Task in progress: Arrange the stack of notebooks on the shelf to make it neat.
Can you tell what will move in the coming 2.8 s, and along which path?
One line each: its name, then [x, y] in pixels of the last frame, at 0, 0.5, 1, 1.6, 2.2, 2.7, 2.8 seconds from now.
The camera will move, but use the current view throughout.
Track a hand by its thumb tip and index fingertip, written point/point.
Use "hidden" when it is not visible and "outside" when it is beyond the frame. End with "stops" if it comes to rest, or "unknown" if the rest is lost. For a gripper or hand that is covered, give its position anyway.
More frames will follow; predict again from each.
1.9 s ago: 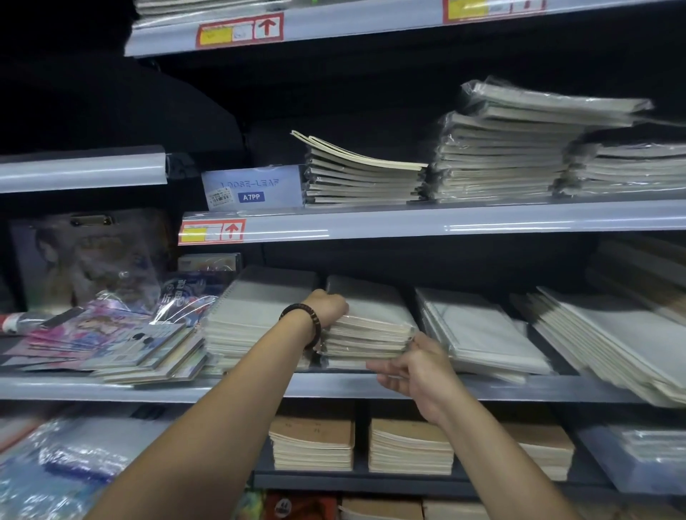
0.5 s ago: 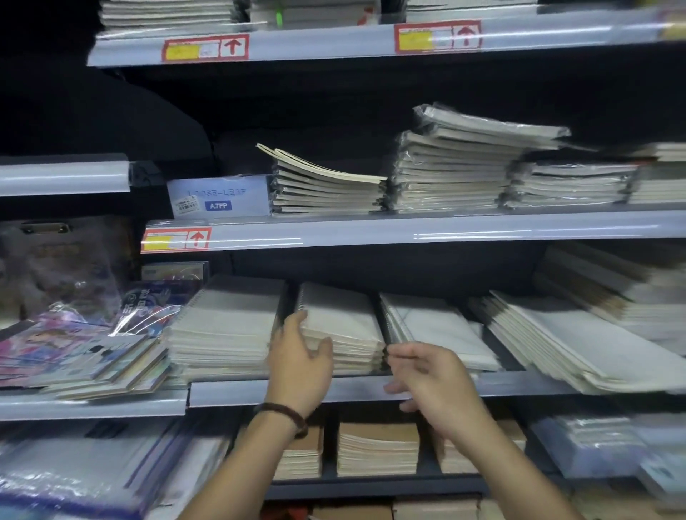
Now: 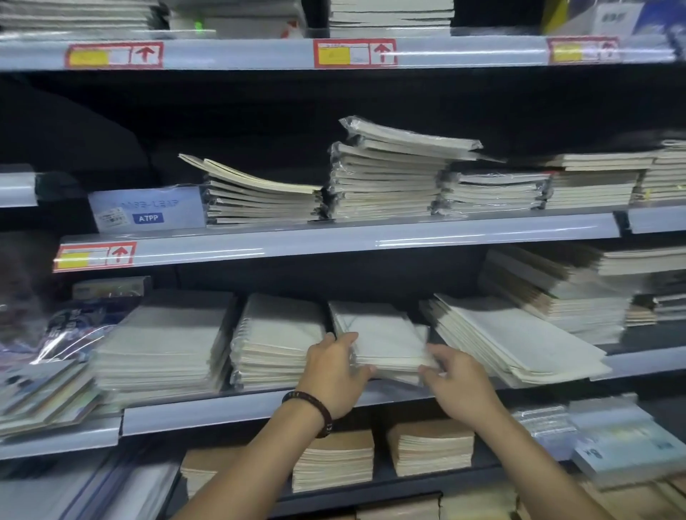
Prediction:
left hand: [372, 362]/[355, 330] [375, 363]/[365, 333] [368, 348]/[360, 324] [370, 355]/[361, 335] [374, 355]/[364, 330] [349, 315]/[361, 311] [352, 323]/[362, 313]
right hand: [421, 366]/[424, 347] [424, 369]/[428, 355] [413, 352]/[414, 336] [417, 359]/[413, 338] [420, 357]/[420, 340] [410, 336]/[416, 342] [406, 348]/[417, 361]

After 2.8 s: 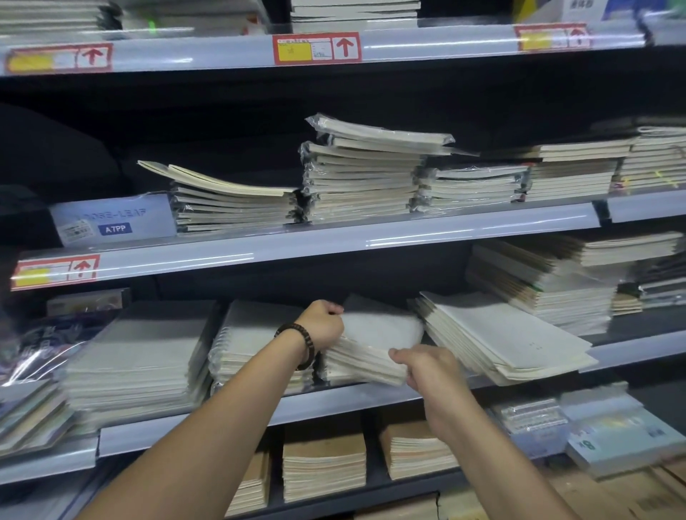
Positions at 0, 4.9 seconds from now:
right hand: [389, 351]/[401, 363] [383, 374]/[389, 345]

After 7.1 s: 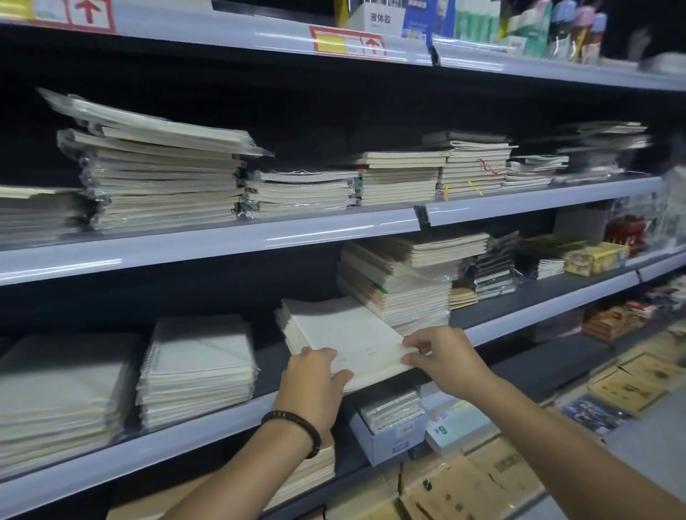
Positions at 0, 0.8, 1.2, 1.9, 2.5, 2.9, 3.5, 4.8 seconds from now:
stack of large thin white notebooks: [345, 341] [343, 339] [344, 339] [344, 335] [345, 339] [343, 338] [340, 333] [332, 326]
left hand: [346, 363]/[333, 351] [354, 370]/[330, 347] [352, 377]/[333, 354] [353, 368]/[335, 352] [365, 380]/[337, 352] [352, 371]/[332, 347] [355, 379]/[326, 342] [331, 376]/[316, 331]
right hand: [405, 356]/[406, 342] [391, 358]/[395, 345] [390, 371]/[392, 346] [388, 362]/[391, 342] [388, 379]/[391, 344] [383, 372]/[389, 339] [376, 367]/[380, 325] [366, 365]/[363, 317]

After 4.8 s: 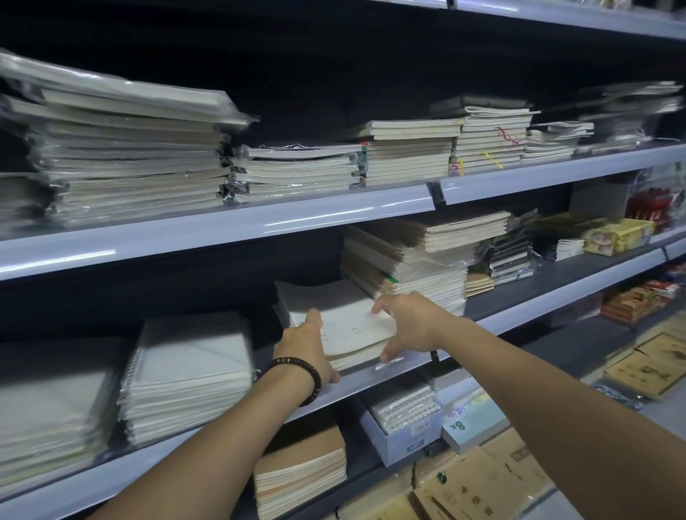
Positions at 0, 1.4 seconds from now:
left hand: [339, 377]/[320, 328] [328, 364]/[315, 317]

